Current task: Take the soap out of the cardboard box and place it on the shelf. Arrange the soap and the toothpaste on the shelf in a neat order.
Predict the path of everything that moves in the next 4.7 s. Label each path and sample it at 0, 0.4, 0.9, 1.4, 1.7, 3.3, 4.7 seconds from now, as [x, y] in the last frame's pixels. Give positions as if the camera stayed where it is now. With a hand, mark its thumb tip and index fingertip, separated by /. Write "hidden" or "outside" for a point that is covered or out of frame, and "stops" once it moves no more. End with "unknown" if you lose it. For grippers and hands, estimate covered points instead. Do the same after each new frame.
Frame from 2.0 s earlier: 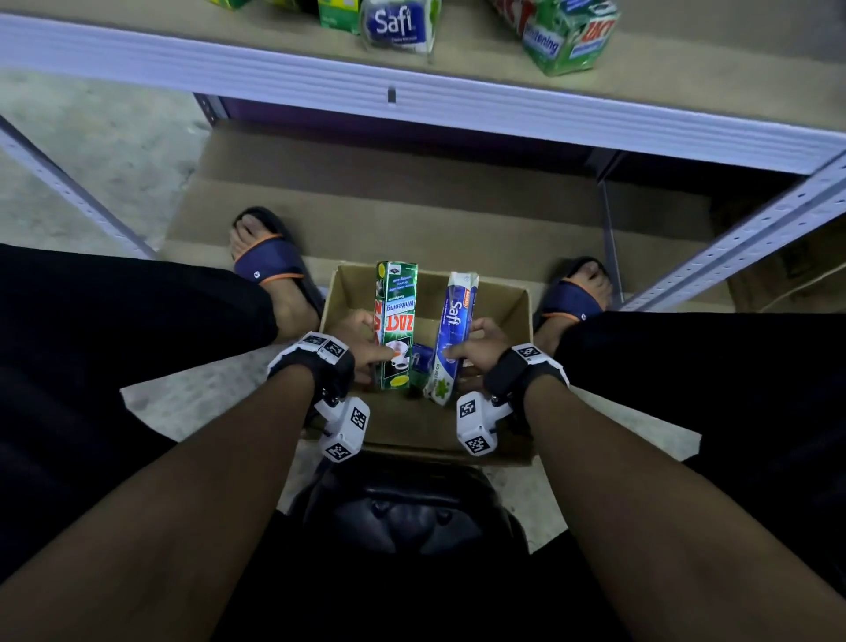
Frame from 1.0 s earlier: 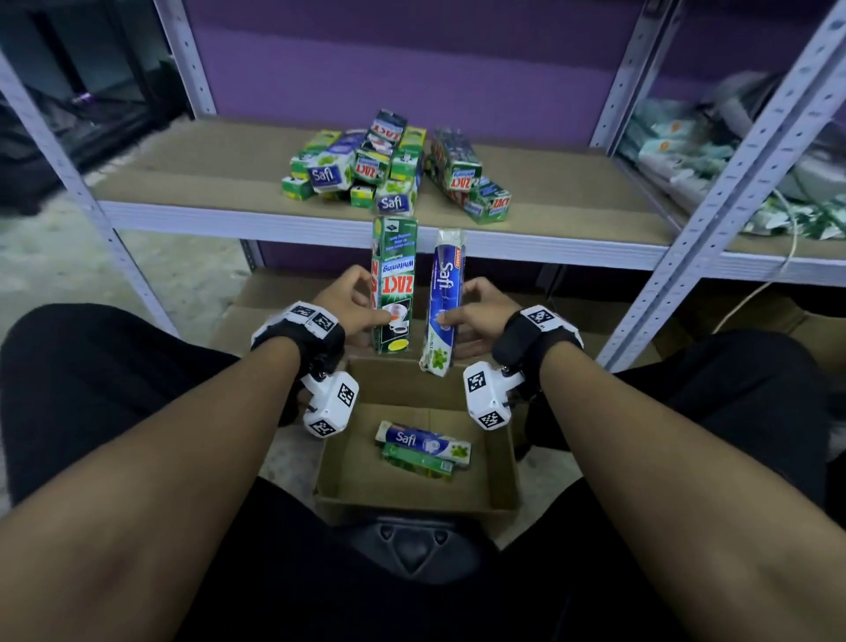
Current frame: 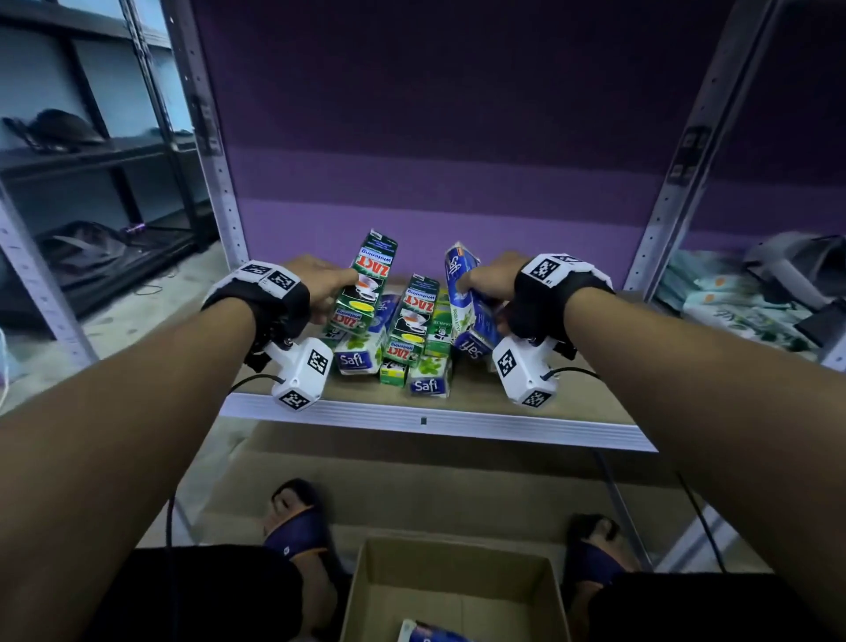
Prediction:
green Zact toothpaste box: [364, 285] [377, 297] [381, 296] hidden hidden hidden hidden
blue Safi toothpaste box: [468, 300] [455, 310] [455, 315] [472, 325] [472, 325] hidden hidden
blue Safi toothpaste box: [434, 634] [434, 634] [434, 634] [434, 634] [434, 634] outside outside
left hand: [366, 275]/[351, 290] [373, 283]/[369, 296] [374, 293]/[369, 294] [420, 324]/[413, 305] [446, 363]/[441, 345] outside outside
right hand: [452, 290]/[470, 297] [431, 288]/[464, 293] [464, 285]/[475, 296] [499, 332]/[495, 322] [514, 378]/[512, 365] outside/[500, 623] outside

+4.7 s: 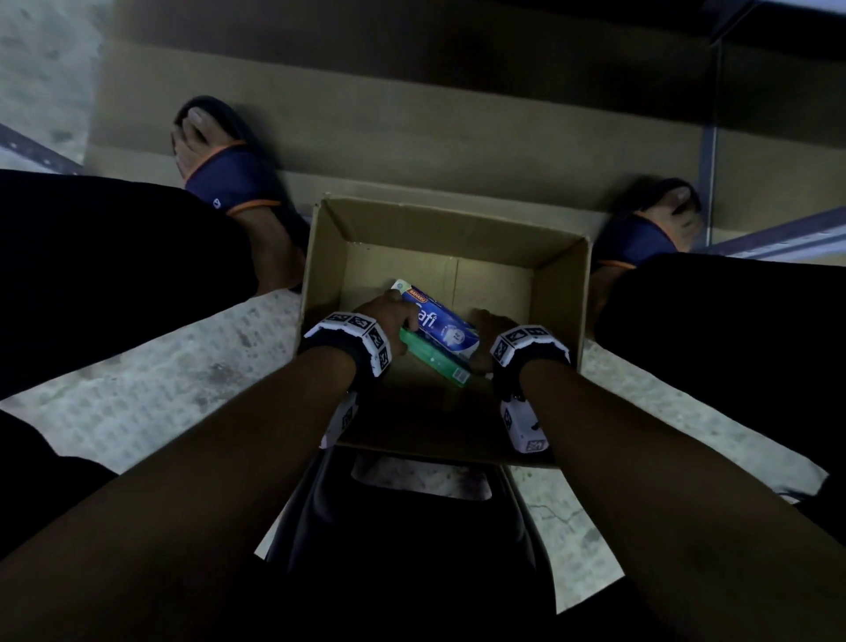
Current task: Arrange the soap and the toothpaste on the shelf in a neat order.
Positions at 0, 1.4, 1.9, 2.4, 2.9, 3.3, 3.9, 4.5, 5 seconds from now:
small green and yellow toothpaste box: [434, 357] hidden [399, 318] [397, 323] [395, 320] [389, 314] [386, 304] [333, 273] hidden
blue Safi toothpaste box: [440, 323] [469, 320] [463, 323] [459, 325] [460, 324] [464, 316] [480, 305] [528, 301] hidden
right hand: [472, 350]/[477, 310] [485, 367]/[488, 360] [486, 373]/[485, 359] [436, 335]/[484, 293] [449, 330]/[477, 300] [448, 330]/[481, 291] [456, 319]/[496, 270] [469, 308]/[553, 193] unknown

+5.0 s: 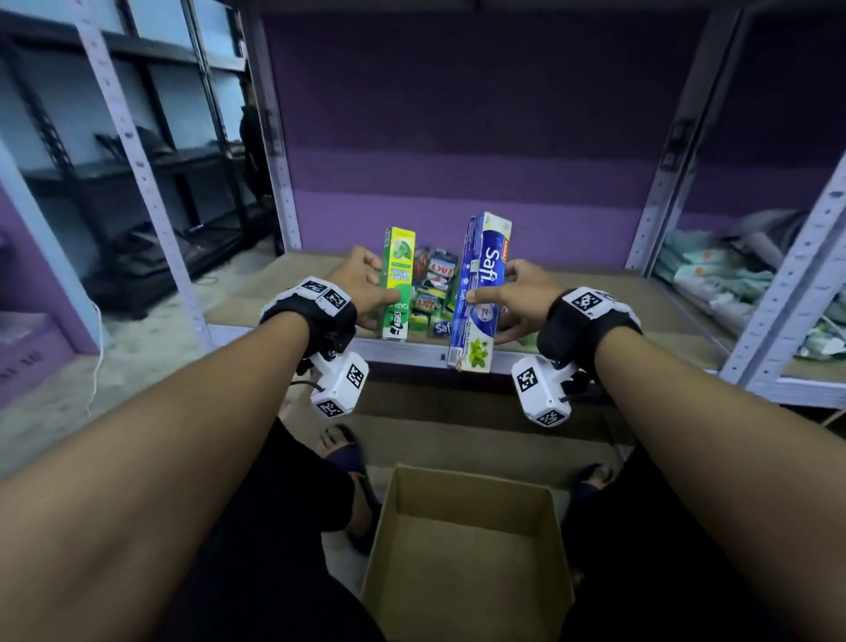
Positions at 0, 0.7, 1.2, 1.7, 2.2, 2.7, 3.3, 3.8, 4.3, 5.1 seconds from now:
small green and yellow toothpaste box: [397, 283] [354, 257] [358, 289] stops
blue Safi toothpaste box: [480, 291] [432, 257] [422, 271] [418, 264] stops
green Zact toothpaste box: [510, 290] [510, 290] [510, 290] [510, 290] [510, 290] [510, 290] [509, 286] [541, 288] [566, 292] [570, 304]
left hand: [398, 295]/[381, 269] [350, 258]/[350, 251] [349, 286]/[355, 284] [362, 258]/[356, 253] [462, 220]/[463, 215] [483, 278]/[487, 263] [479, 283]/[485, 265] [503, 295]/[510, 282] [517, 308]/[516, 297] [511, 313]/[513, 295]
right hand: [467, 298]/[485, 281] [421, 235]/[434, 244] [403, 252]/[430, 243] [438, 234]/[438, 244] [523, 214]/[512, 213] [531, 272]/[527, 272] [497, 283]/[514, 277] [565, 272]/[552, 289] [572, 291]/[580, 284] [587, 321]/[597, 302]

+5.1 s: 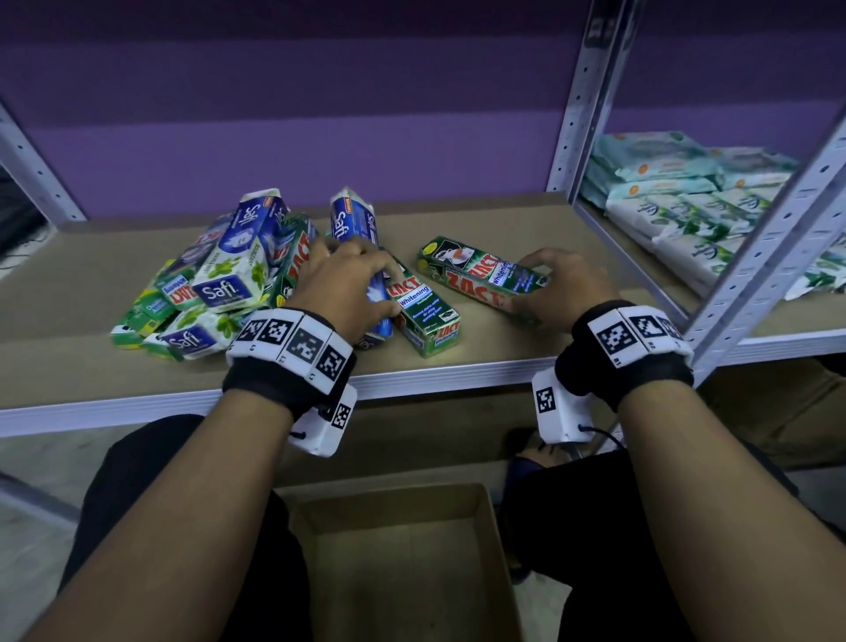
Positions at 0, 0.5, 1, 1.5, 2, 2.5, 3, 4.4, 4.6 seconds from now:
blue Safi toothpaste box: [360, 258] [362, 264] [359, 268] [369, 268] [380, 279] [375, 283] stops
green Zact toothpaste box: [482, 277] [466, 268] [469, 260] [469, 260] [469, 260] [452, 258] stops
green Zact toothpaste box: [418, 306] [418, 306] [410, 298] [443, 300] [460, 298] [453, 293] [455, 292] [459, 300] [457, 293]
left hand: [399, 307]/[400, 277] [368, 271]/[350, 227] [369, 277]/[361, 237] [393, 301]/[373, 244] [400, 302]/[380, 254] [401, 298]/[377, 258] [401, 297]/[377, 258] [406, 303]/[388, 263] [407, 302]/[389, 266]
right hand: [507, 299]/[518, 265] [465, 279]/[474, 266] [411, 322]/[427, 298] [459, 322]/[465, 304] [493, 310]/[487, 287] [457, 263]/[466, 254] [415, 294]/[446, 257] [491, 310]/[455, 267] [486, 294]/[446, 256]

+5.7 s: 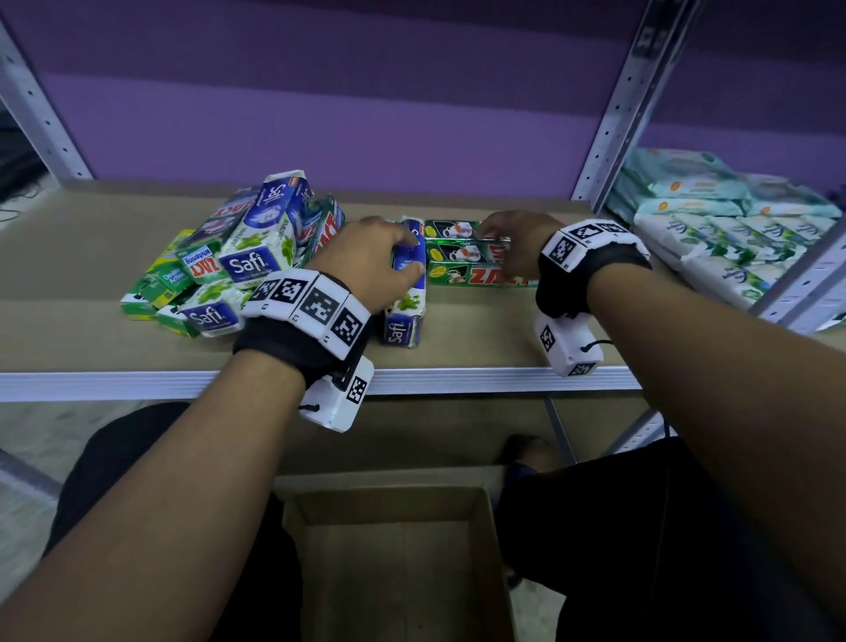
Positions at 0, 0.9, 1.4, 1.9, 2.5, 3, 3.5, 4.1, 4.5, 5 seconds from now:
green Zact toothpaste box: [218, 234] [218, 234] [218, 234] [220, 222] [233, 221] [230, 210] [298, 181] [358, 205] [461, 251] [492, 277]
blue Safi toothpaste box: [267, 226] [267, 226] [264, 232] [274, 219] [359, 236] [345, 252] [357, 269] stops
left hand: [422, 262]/[416, 239] [178, 206]/[180, 198] [149, 247]/[160, 247] [215, 239]/[197, 229] [235, 246]/[207, 224] [216, 218]/[192, 202] [256, 207]/[247, 161] [320, 224]/[306, 158] [371, 242]/[382, 226] [382, 246]/[392, 256]
right hand: [509, 271]/[479, 235] [289, 214]/[290, 198] [214, 236]/[264, 223] [244, 204]/[266, 198] [326, 212]/[351, 199] [321, 238]/[342, 221] [344, 191]/[326, 113] [399, 220]/[390, 176] [496, 275]/[490, 233] [518, 296]/[512, 264]

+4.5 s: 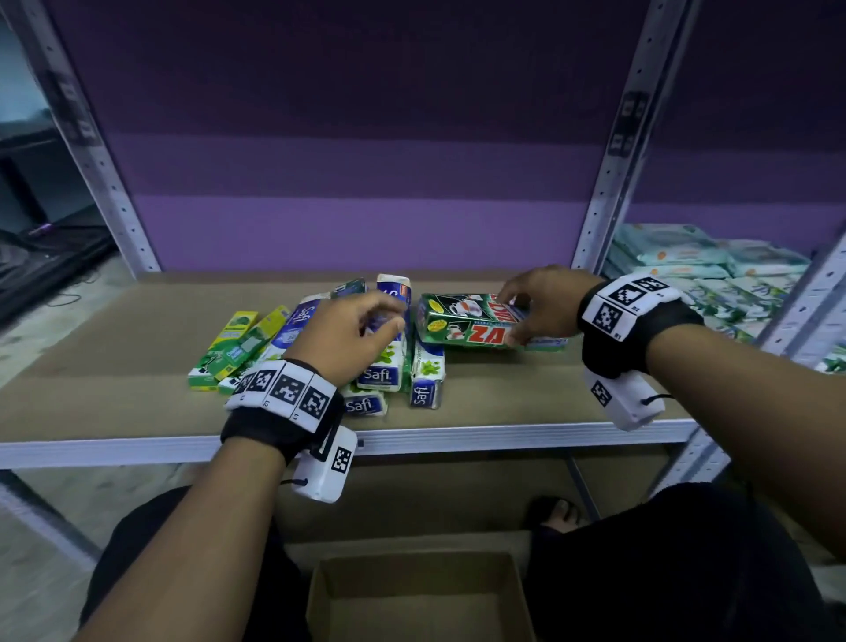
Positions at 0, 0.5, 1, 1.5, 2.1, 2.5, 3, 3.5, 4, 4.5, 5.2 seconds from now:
green Zact toothpaste box: [473, 322] [505, 343] [509, 360] [502, 353] [480, 359] stops
green Zact toothpaste box: [348, 294] [348, 294] [348, 294] [348, 294] [348, 294] [348, 294] [326, 336] [330, 338] [318, 319] [320, 293] [309, 291]
left hand: [398, 319]/[406, 305] [406, 322]/[415, 329] [408, 320]/[416, 327] [403, 318]/[415, 327] [353, 308]/[357, 315] [283, 334]/[282, 328] [263, 345]/[264, 340] [260, 343]/[265, 343] [264, 335]/[264, 331] [275, 283]/[272, 275] [263, 247]/[268, 240]
right hand: [505, 341]/[497, 306] [526, 359]/[519, 331] [534, 379]/[518, 331] [521, 375]/[514, 330] [457, 335]/[455, 297] [354, 349]/[353, 318] [348, 361]/[313, 343] [343, 372]/[298, 347] [314, 351]/[295, 304] [313, 277]/[324, 244] [331, 324]/[329, 283]

